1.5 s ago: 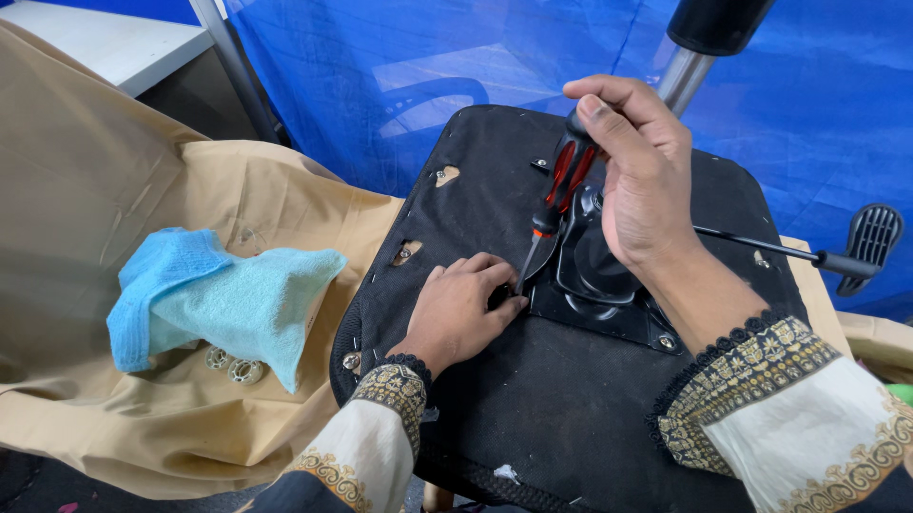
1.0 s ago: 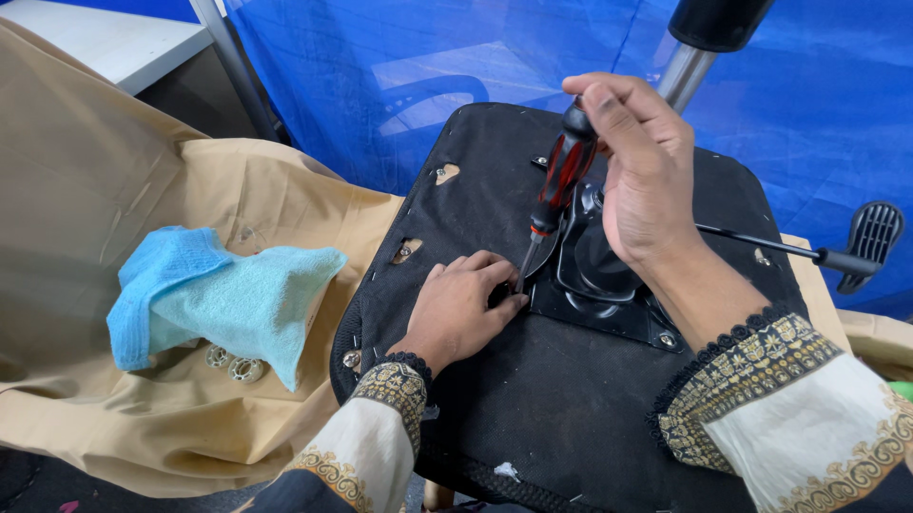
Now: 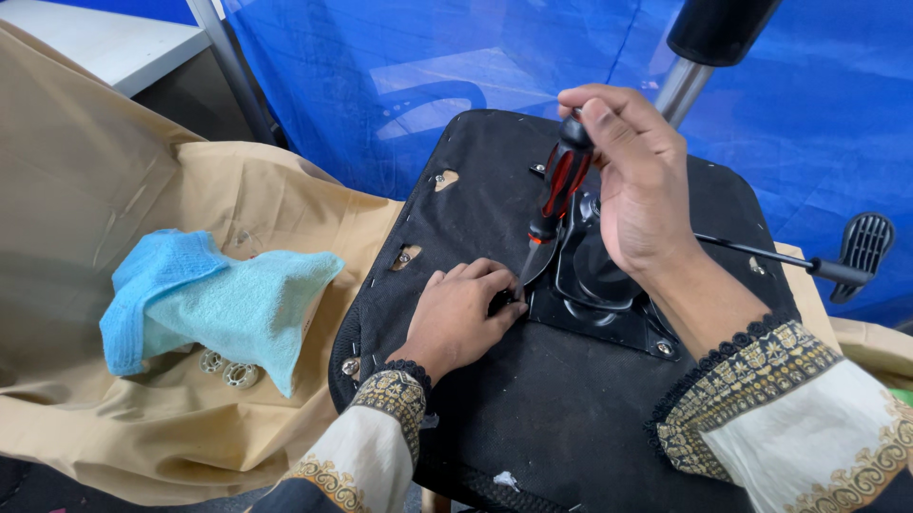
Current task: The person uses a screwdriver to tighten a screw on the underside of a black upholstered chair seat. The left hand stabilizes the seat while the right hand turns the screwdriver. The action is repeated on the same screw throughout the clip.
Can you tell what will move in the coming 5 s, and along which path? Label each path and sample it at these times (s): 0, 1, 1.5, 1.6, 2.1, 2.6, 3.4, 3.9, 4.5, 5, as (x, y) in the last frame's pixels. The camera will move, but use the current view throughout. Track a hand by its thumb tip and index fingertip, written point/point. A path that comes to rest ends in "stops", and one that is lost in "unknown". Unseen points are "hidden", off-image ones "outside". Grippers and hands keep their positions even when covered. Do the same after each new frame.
right hand: (594, 108)/(566, 102) (579, 108)/(556, 106) (575, 112)/(552, 100) (595, 111)/(558, 104) (583, 99)/(561, 92) (586, 106)/(559, 87) (587, 104)/(558, 101) (584, 107)/(559, 103) (607, 102)/(574, 88) (602, 111)/(578, 88)

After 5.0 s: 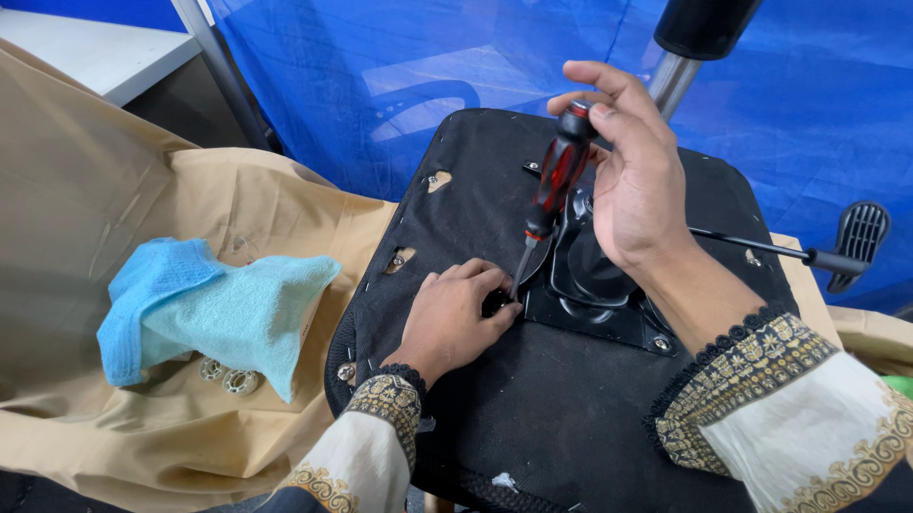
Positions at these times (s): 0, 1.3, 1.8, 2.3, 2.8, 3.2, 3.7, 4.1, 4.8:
right hand: (594, 110)/(570, 87) (601, 102)/(562, 89) (599, 103)/(563, 81) (601, 99)/(569, 89) (598, 103)/(572, 94) (583, 102)/(557, 94) (583, 106)/(560, 90) (565, 108)/(554, 95) (603, 116)/(570, 87)

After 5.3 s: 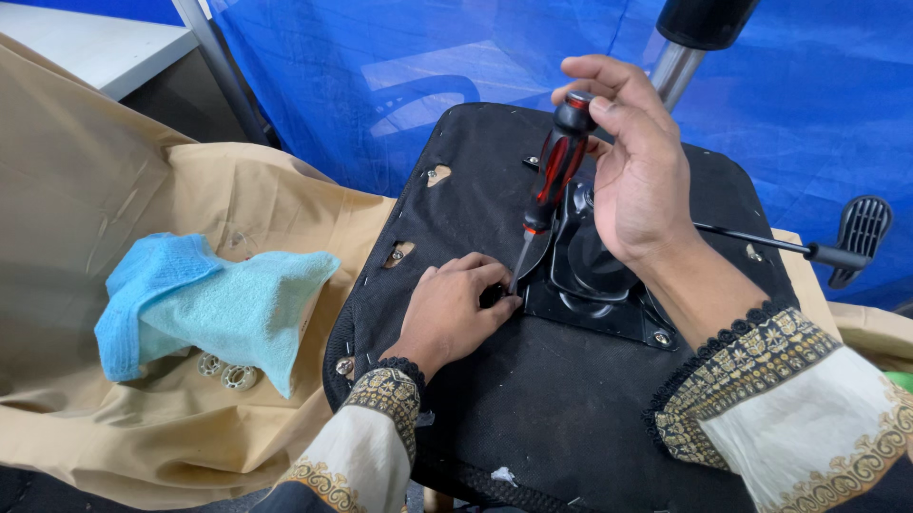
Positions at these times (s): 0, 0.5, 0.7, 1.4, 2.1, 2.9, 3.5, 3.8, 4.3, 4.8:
right hand: (600, 111)/(568, 75) (601, 104)/(578, 78) (603, 88)/(558, 92) (582, 92)/(555, 82) (599, 99)/(560, 90) (599, 95)/(571, 79) (594, 95)/(573, 92) (586, 96)/(566, 93) (605, 96)/(576, 88) (614, 91)/(578, 91)

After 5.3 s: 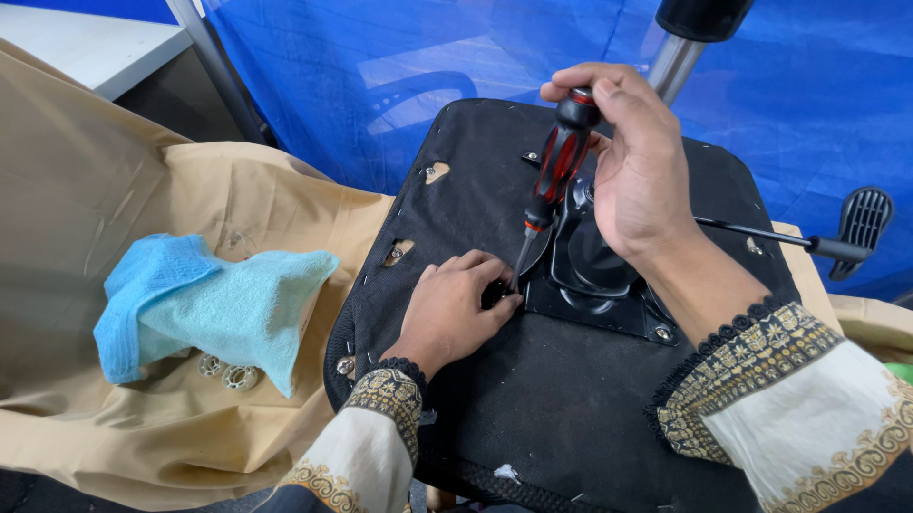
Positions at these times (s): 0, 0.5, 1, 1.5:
right hand: (604, 92)/(565, 87) (600, 92)/(564, 94) (576, 99)/(558, 88) (579, 98)/(562, 85)

